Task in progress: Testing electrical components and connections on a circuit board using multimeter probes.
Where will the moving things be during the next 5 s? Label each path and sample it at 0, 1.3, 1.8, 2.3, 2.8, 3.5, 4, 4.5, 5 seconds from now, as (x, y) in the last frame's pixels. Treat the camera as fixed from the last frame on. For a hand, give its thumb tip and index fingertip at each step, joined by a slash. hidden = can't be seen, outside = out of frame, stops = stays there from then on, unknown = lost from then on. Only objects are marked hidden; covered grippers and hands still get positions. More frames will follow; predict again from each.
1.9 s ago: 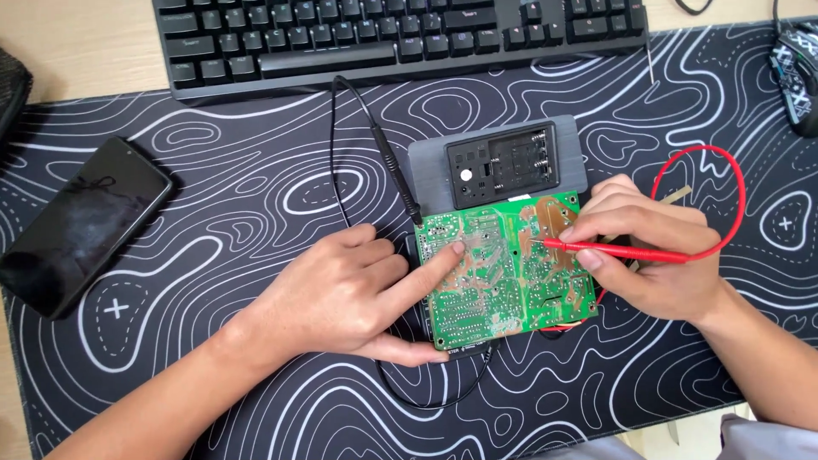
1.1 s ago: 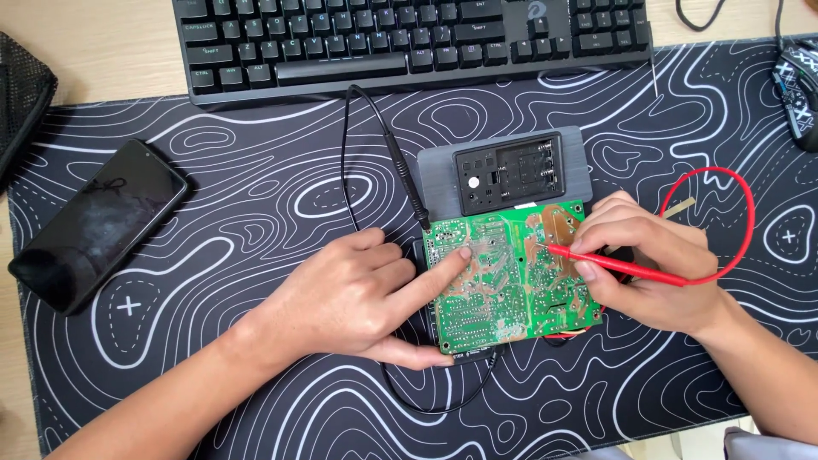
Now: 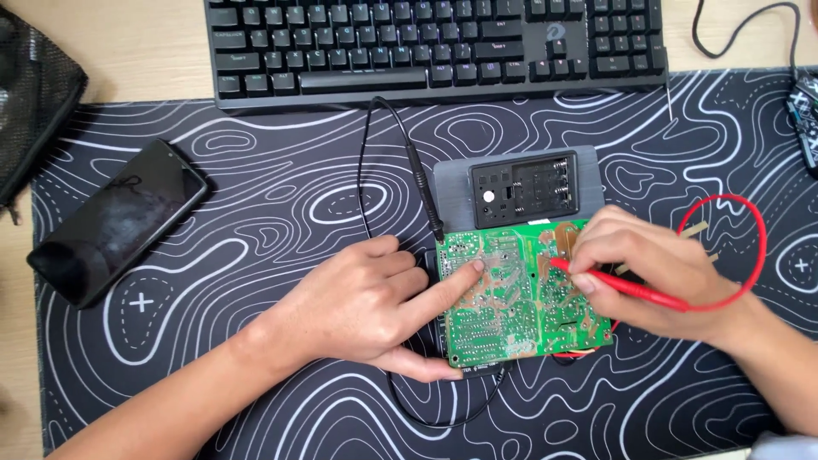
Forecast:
red multimeter probe: (616, 282) (631, 293) (624, 294) (625, 299) (622, 309) (620, 304) (625, 294) (625, 295) (636, 280)
right hand: (575, 284)/(572, 277) (611, 280)/(588, 279) (605, 284)/(584, 281) (606, 281)/(585, 285) (598, 295)/(583, 292) (598, 290)/(581, 290) (601, 271)/(575, 267) (595, 272)/(574, 271) (596, 265)/(581, 259)

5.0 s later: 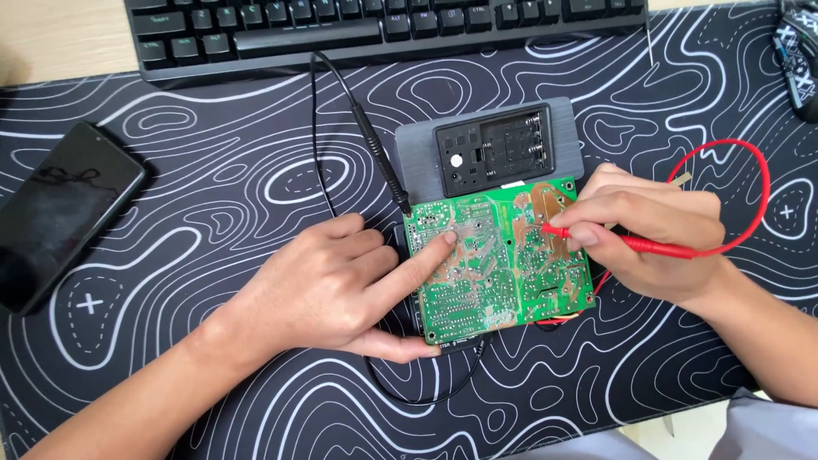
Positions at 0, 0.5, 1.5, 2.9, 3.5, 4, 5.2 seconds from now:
red multimeter probe: (616, 240) (605, 248) (608, 245) (602, 251) (623, 227) (615, 221) (606, 232)
right hand: (574, 228)/(559, 223) (568, 228)/(550, 230) (569, 230)/(552, 226) (548, 243)/(544, 229) (578, 207)/(565, 204) (567, 204)/(556, 201) (557, 215)/(546, 211)

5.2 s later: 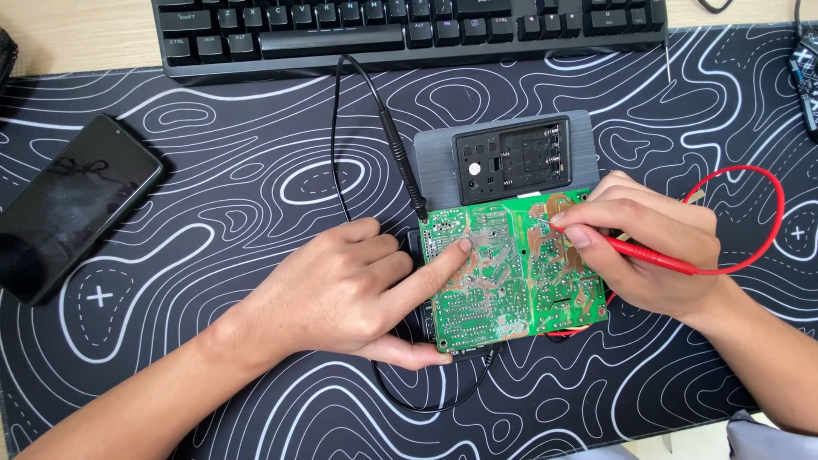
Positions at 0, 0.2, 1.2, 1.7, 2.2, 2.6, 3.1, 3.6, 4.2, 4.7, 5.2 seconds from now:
red multimeter probe: (621, 247) (621, 247) (621, 244) (626, 251) (626, 267) (628, 269) (635, 262) (626, 243) (626, 245) (626, 246) (624, 252)
right hand: (572, 228)/(561, 223) (572, 227)/(561, 224) (574, 224)/(562, 220) (578, 230)/(564, 228) (574, 247)/(555, 244) (575, 251)/(560, 248) (580, 250)/(568, 240) (573, 249)/(581, 229) (578, 252)/(572, 240) (578, 258)/(565, 235) (573, 249)/(560, 231)

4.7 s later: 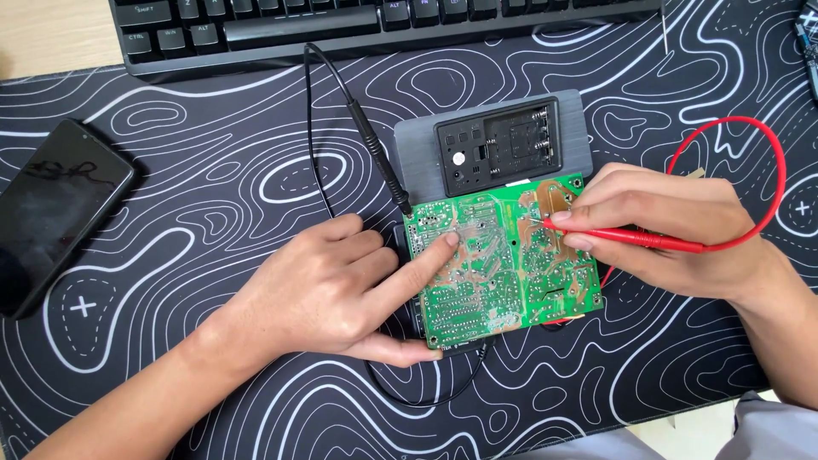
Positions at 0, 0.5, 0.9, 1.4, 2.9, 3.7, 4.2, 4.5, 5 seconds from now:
red multimeter probe: (620, 235) (618, 241) (619, 238) (622, 240) (646, 210) (620, 216) (617, 223) (623, 232) (629, 230)
right hand: (570, 248)/(556, 225) (564, 239)/(551, 221) (566, 227)/(554, 215) (568, 232)/(554, 222) (588, 204)/(576, 203) (565, 218)/(572, 203) (587, 217)/(571, 208) (587, 229)/(570, 220) (594, 226)/(578, 218)

